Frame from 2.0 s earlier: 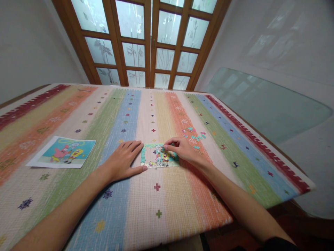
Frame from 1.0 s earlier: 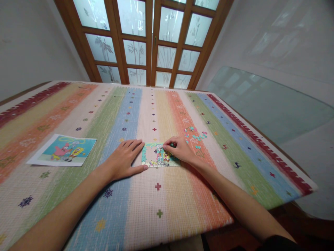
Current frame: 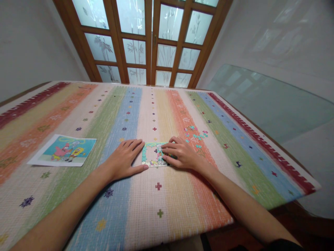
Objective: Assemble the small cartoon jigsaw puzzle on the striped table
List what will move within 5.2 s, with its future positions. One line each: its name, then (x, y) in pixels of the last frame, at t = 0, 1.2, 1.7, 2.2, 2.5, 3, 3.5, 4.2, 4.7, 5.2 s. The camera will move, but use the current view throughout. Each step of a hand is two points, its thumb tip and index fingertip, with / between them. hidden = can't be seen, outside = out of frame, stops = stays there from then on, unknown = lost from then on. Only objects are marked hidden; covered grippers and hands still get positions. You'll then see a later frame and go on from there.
right hand: (163, 158)/(159, 156) (164, 157)/(159, 156) (172, 150)/(167, 138) (200, 132)/(194, 130) (208, 133)/(202, 130) (199, 133)/(196, 133) (199, 132)/(193, 130) (196, 134)/(192, 131) (190, 136)/(186, 133) (184, 136)/(181, 134)

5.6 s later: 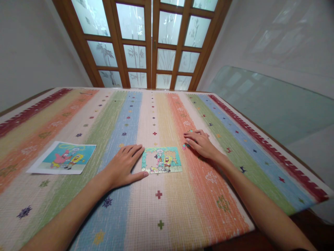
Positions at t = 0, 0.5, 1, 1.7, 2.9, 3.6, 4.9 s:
small turquoise puzzle piece: (200, 151) (200, 151) (200, 151) (200, 151) (191, 154) (174, 157) (174, 159)
right hand: (187, 140)/(182, 139) (207, 131)/(203, 134) (206, 141)/(202, 143) (202, 152)/(199, 153) (192, 155)/(195, 153) (176, 158)/(175, 158) (175, 159)/(175, 160)

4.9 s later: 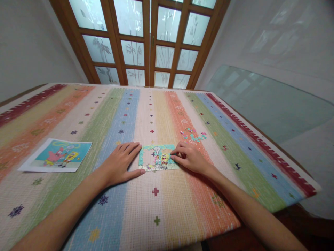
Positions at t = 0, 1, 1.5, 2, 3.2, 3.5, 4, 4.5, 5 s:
small turquoise puzzle piece: hidden (199, 140) (199, 140) (199, 140) (198, 139) (198, 140) (195, 140) (172, 147) (168, 149)
right hand: (172, 157)/(172, 158) (204, 133)/(202, 135) (206, 134)/(203, 134) (204, 134)/(207, 136) (199, 141)/(195, 138) (199, 142)/(196, 140) (195, 139)/(196, 140) (172, 148)/(173, 148) (169, 149)/(167, 150)

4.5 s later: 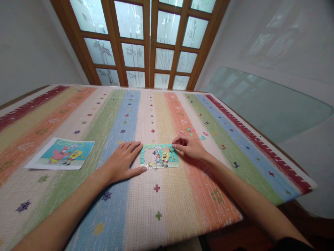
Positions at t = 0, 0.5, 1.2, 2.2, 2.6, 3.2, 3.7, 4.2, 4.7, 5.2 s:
small turquoise puzzle piece: hidden hidden hidden (192, 135) (192, 135) (192, 135) (181, 141) (174, 148) (171, 148) (165, 149)
right hand: (172, 146)/(173, 147) (169, 148)/(168, 149) (169, 155)/(166, 158) (194, 135)/(190, 134) (195, 135)/(193, 137) (192, 135)/(195, 136) (181, 139)/(181, 139) (176, 146)/(173, 148) (174, 146)/(171, 148) (165, 149)/(164, 151)

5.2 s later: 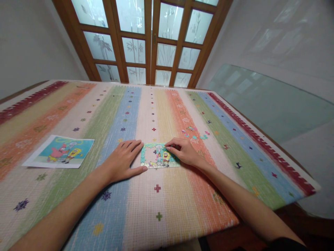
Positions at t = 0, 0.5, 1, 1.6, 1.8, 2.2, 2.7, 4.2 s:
small turquoise puzzle piece: hidden hidden hidden hidden hidden (194, 138) (193, 139) (178, 147)
right hand: (166, 148)/(165, 150) (166, 153)/(164, 155) (165, 158)/(163, 155) (164, 160)/(164, 156) (168, 157)/(164, 153) (192, 138)/(187, 132) (198, 142)/(194, 140) (177, 146)/(176, 147)

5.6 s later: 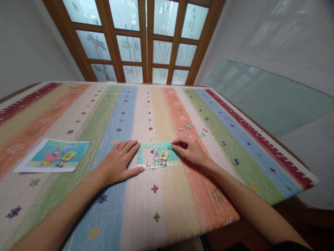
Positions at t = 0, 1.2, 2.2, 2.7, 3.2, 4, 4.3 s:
right hand: (172, 147)/(171, 148) (175, 145)/(172, 147) (176, 150)/(175, 151) (177, 152)/(178, 152) (174, 151)/(173, 151) (171, 152)/(168, 154) (171, 153)/(168, 155)

